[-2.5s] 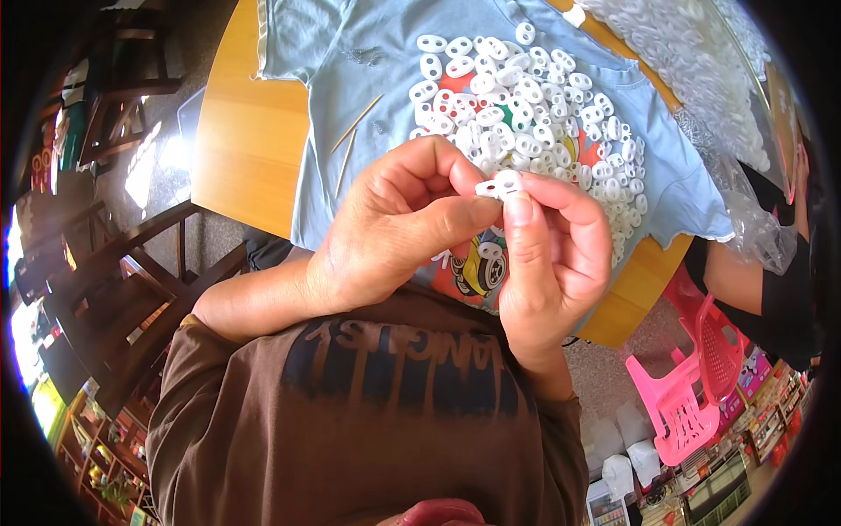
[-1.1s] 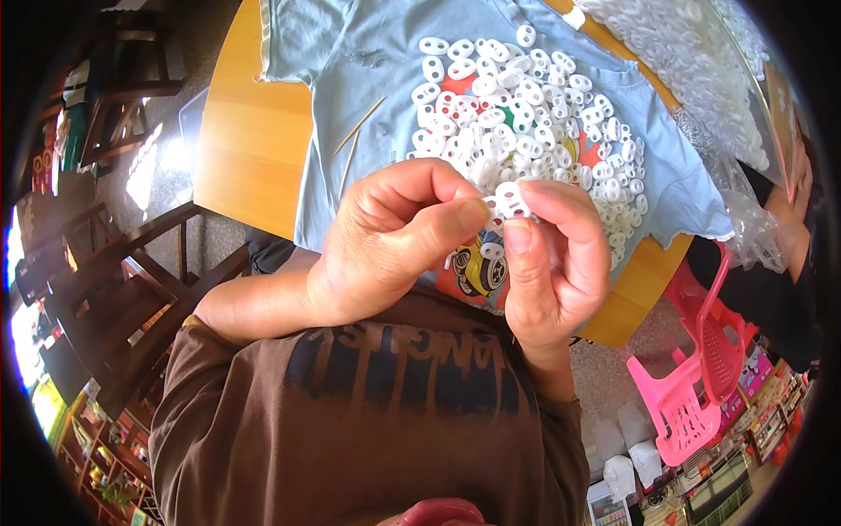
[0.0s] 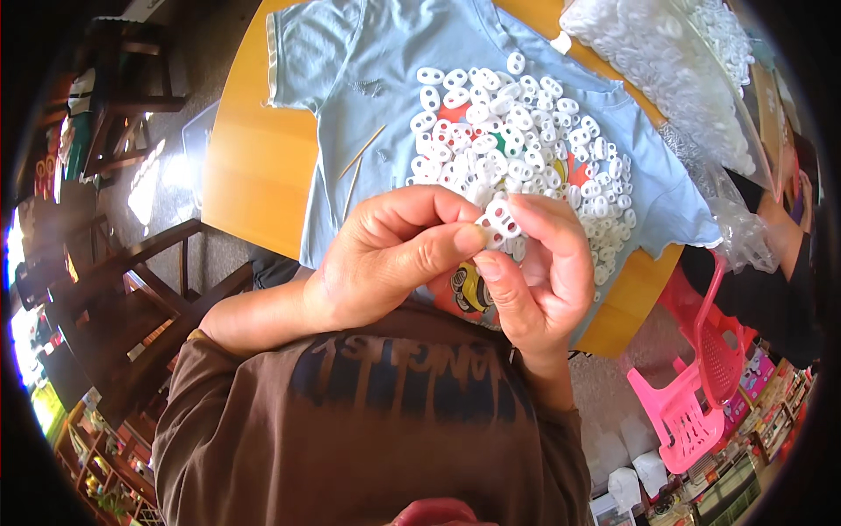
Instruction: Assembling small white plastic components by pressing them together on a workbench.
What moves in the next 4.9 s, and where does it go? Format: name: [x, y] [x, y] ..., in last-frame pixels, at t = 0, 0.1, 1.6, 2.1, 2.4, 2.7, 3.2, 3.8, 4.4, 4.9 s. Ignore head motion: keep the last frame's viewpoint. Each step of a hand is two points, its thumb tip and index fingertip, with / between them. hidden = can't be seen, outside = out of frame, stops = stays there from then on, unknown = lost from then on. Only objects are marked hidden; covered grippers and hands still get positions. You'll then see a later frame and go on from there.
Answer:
white plastic cord lock: [499, 221] [499, 225] [504, 256] [494, 248] [497, 251] [495, 254] [483, 254] [412, 296] [428, 312] [184, 201]
left hand: [469, 230]/[482, 232] [468, 234]/[481, 235] [471, 284]/[504, 224] [477, 273]/[506, 233] [484, 279]/[502, 242] [469, 276]/[492, 231] [465, 273]/[487, 246] [382, 309]/[413, 272] [400, 317]/[430, 285] [180, 220]/[178, 187]
right hand: [481, 255]/[516, 206] [482, 254]/[515, 207] [510, 294]/[516, 236] [515, 278]/[514, 236] [514, 279]/[514, 237] [494, 279]/[503, 231] [500, 288]/[500, 243] [405, 317]/[417, 270] [418, 328]/[431, 288] [439, 317]/[445, 276]

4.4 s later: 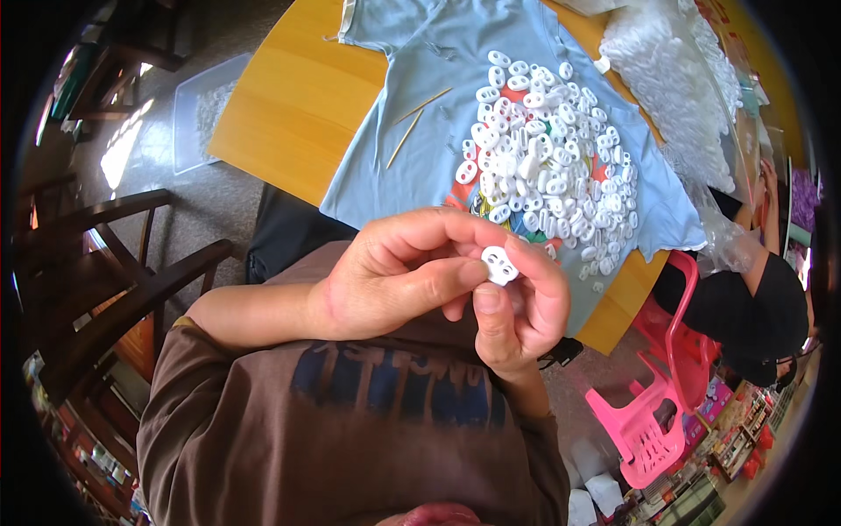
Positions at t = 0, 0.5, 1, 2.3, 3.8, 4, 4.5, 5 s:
white plastic cord lock: [498, 264] [210, 108] hidden hidden hidden hidden hidden hidden
left hand: [468, 268]/[503, 236] [196, 129]/[207, 91] [160, 115]/[144, 108] [578, 209]/[593, 205] [390, 140]/[397, 124] [391, 144]/[397, 127] [387, 144]/[398, 126] [385, 140]/[403, 123]
right hand: [478, 286]/[507, 237] [492, 280]/[511, 233] [455, 267]/[458, 240] [566, 271]/[580, 255] [449, 98]/[455, 53] [471, 87]/[483, 51] [486, 81]/[487, 53] [455, 61]/[455, 53]

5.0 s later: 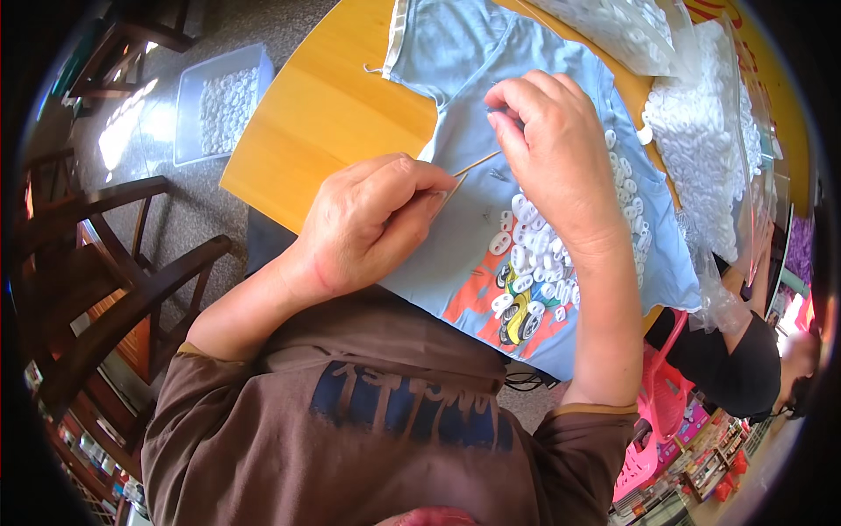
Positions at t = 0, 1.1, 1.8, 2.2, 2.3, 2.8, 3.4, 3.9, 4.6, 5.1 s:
small white plastic insert: hidden [441, 195] [496, 280] [495, 279] [494, 278] [490, 275] [477, 268] [477, 264] [488, 265] [519, 294]
white oval plastic shell: hidden hidden hidden hidden hidden hidden hidden hidden [588, 270] [553, 291]
small metal spring: hidden hidden [505, 295] [503, 289] [503, 289] [499, 280] [493, 278] [488, 276] [499, 278] [533, 305]
left hand: [423, 200]/[445, 186] [431, 212]/[449, 171] [480, 293]/[500, 263] [479, 291]/[501, 266] [476, 290]/[499, 265] [473, 288]/[495, 264] [463, 282]/[482, 259] [465, 277]/[481, 256] [474, 278]/[496, 251] [506, 311]/[531, 280]
right hand: [504, 115]/[506, 107] [528, 246]/[545, 227] [508, 299]/[539, 283] [501, 292]/[532, 278] [503, 293]/[531, 279] [499, 289]/[519, 271] [484, 284]/[498, 280] [576, 272]/[589, 263] [595, 277]/[594, 255] [571, 299]/[561, 268]

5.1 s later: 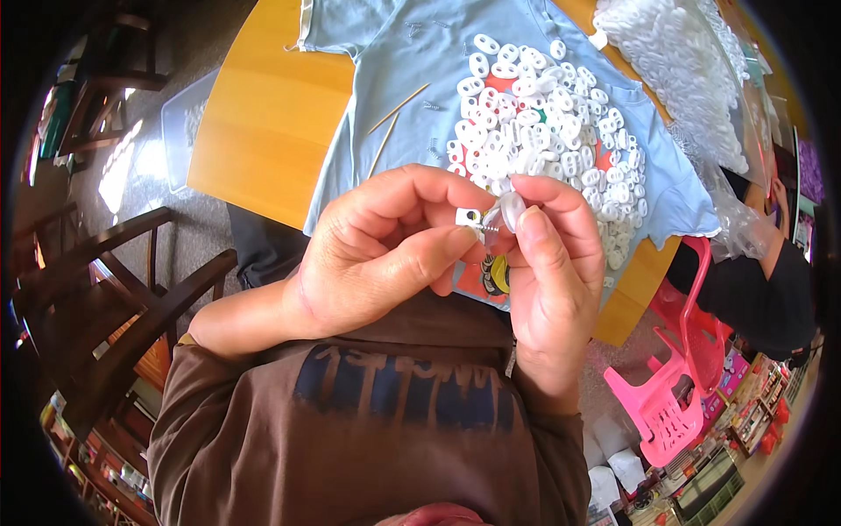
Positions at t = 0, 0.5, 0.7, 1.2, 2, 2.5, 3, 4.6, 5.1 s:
small white plastic insert: [468, 218] [458, 208] [459, 211] [465, 217] [469, 219] [474, 222] [472, 231] [477, 242] [484, 265]
white oval plastic shell: [513, 210] [508, 218] [507, 229] [502, 230] [490, 227] [496, 225] [489, 227] [491, 234] [494, 253]
left hand: [455, 240]/[481, 200] [450, 229]/[473, 193] [450, 229]/[473, 193] [451, 235]/[474, 204] [455, 237]/[479, 205] [461, 244]/[486, 201] [461, 253]/[482, 197] [454, 254]/[486, 201] [469, 279]/[493, 217]
right hand: [537, 215]/[518, 184] [531, 232]/[510, 193] [526, 234]/[504, 207] [528, 224]/[503, 200] [494, 230]/[507, 213] [509, 233]/[506, 206] [497, 240]/[499, 200] [477, 255]/[500, 194] [482, 278]/[504, 214]

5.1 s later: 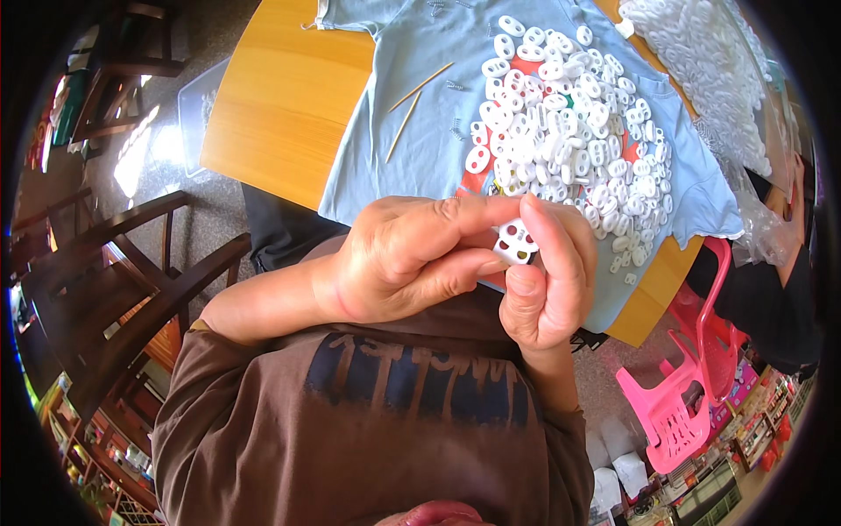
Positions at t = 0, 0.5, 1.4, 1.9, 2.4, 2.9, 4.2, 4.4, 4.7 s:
white oval plastic shell: [519, 238] [515, 237] [511, 238] [359, 127] hidden hidden hidden hidden hidden
white oval plastic shell: hidden hidden hidden hidden [495, 229] [495, 229] [491, 227] [510, 214] [515, 214]
left hand: [491, 266]/[518, 200] [494, 270]/[511, 213] [491, 260]/[502, 227] [319, 140]/[342, 116] [145, 120]/[143, 116] [436, 138]/[468, 124] [406, 187]/[420, 175] [403, 186]/[415, 174] [415, 185]/[426, 173]
right hand: [505, 264]/[531, 195] [521, 255]/[521, 198] [522, 251]/[515, 203] [525, 241]/[558, 178] [603, 230]/[612, 197] [607, 212]/[613, 192] [505, 239]/[504, 221] [509, 223]/[519, 208] [507, 228]/[523, 195]

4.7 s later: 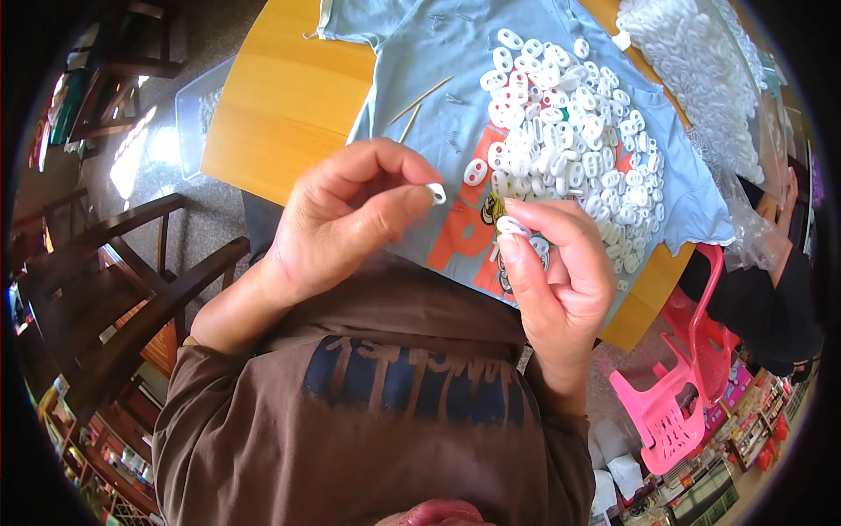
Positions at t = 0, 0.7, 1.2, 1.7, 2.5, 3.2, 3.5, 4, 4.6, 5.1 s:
small white plastic insert: [436, 193] [410, 172] [418, 190] [428, 200] [424, 194] [421, 189] [445, 176] [458, 190] [454, 197] [453, 203]
white oval plastic shell: [513, 227] [519, 193] hidden hidden hidden hidden hidden hidden hidden hidden
small metal spring: hidden hidden hidden hidden hidden [492, 24] [464, 169] [471, 202] [462, 205] [464, 213]
left hand: [416, 198]/[426, 186] [396, 173]/[399, 166] [404, 199]/[405, 191] [411, 207]/[413, 198] unknown
right hand: [504, 240]/[520, 209] [517, 204]/[528, 183] [486, 117]/[491, 119] [478, 93]/[481, 97] [471, 15]/[484, 17] [499, 30]/[504, 18] [487, 183]/[493, 162] [487, 210]/[500, 194] [481, 214]/[478, 207] [472, 220]/[481, 200]

